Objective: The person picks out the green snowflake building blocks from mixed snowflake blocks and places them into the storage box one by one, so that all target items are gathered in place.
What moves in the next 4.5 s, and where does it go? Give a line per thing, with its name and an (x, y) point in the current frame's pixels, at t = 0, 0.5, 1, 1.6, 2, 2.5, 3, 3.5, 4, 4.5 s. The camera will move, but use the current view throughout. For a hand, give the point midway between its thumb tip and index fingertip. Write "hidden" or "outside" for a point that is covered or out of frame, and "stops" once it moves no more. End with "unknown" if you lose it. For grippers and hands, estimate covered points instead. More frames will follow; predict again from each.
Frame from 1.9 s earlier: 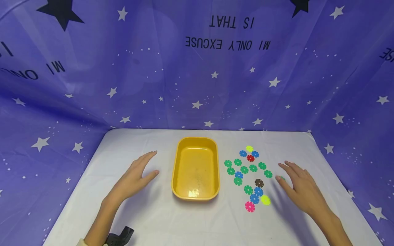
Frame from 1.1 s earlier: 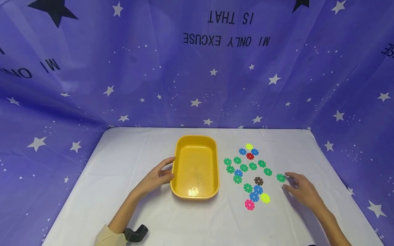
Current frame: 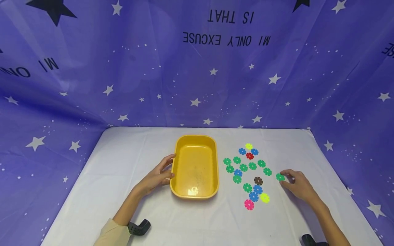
green snowflake block: (280, 178) (281, 177) (263, 171) (224, 169) (202, 171) (188, 177) (183, 183) stops
right hand: (281, 180) (281, 179) (264, 171) (224, 169) (202, 170) (188, 175) (184, 182) (180, 184) stops

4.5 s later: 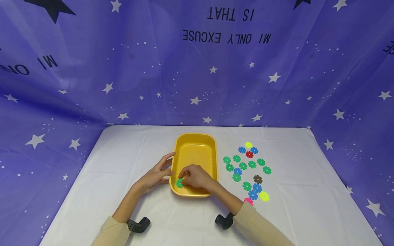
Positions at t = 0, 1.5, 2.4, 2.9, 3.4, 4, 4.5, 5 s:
green snowflake block: (247, 186) (247, 186) (247, 186) (244, 186) (228, 174) (198, 170) (188, 169) (185, 171)
right hand: (180, 182) (246, 182) (248, 188) (244, 186) (227, 174) (197, 169) (187, 169) (184, 170)

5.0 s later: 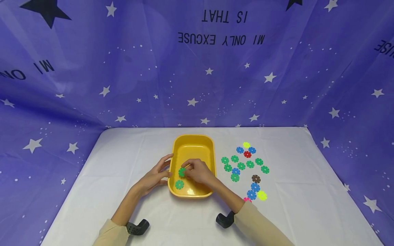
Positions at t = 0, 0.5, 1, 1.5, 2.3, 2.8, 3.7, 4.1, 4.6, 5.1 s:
green snowflake block: (235, 178) (235, 178) (235, 178) (235, 178) (235, 178) (235, 178) (234, 178) (234, 178) (222, 169) (199, 166)
right hand: (182, 171) (181, 174) (181, 175) (181, 175) (193, 163) (225, 167) (234, 179) (234, 179) (222, 169) (198, 165)

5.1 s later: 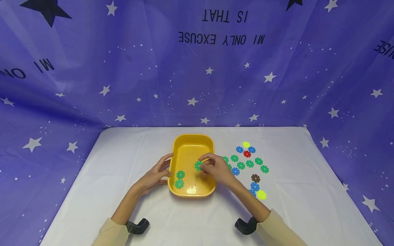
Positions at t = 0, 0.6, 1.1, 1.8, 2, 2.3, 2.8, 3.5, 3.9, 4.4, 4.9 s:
green snowflake block: (199, 165) (187, 163) (184, 163) (182, 164) stops
right hand: (198, 165) (186, 162) (183, 162) (182, 163) (182, 163) (182, 163) (181, 163) (181, 164) (185, 160) (214, 153) (249, 161)

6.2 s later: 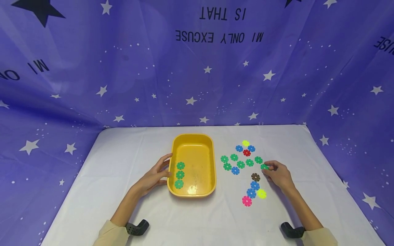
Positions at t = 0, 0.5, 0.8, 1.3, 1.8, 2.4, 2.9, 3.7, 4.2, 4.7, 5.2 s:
green snowflake block: (265, 167) (265, 167) (257, 165) (230, 159) (204, 156) (189, 153) (185, 154) (183, 157) stops
right hand: (265, 169) (265, 169) (257, 164) (230, 157) (204, 154) (188, 152) (184, 152) (181, 155) stops

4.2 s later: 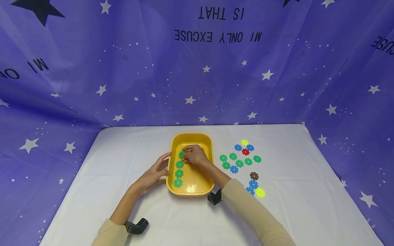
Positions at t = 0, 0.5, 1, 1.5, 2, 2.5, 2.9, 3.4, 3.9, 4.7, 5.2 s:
green snowflake block: (257, 159) (257, 159) (257, 159) (257, 159) (257, 159) (257, 159) (257, 159) (257, 158) (258, 158) (239, 150) (218, 144)
right hand: (181, 154) (180, 154) (181, 155) (187, 151) (225, 147) (257, 156) (260, 159) (259, 159) (260, 160) (241, 150) (218, 143)

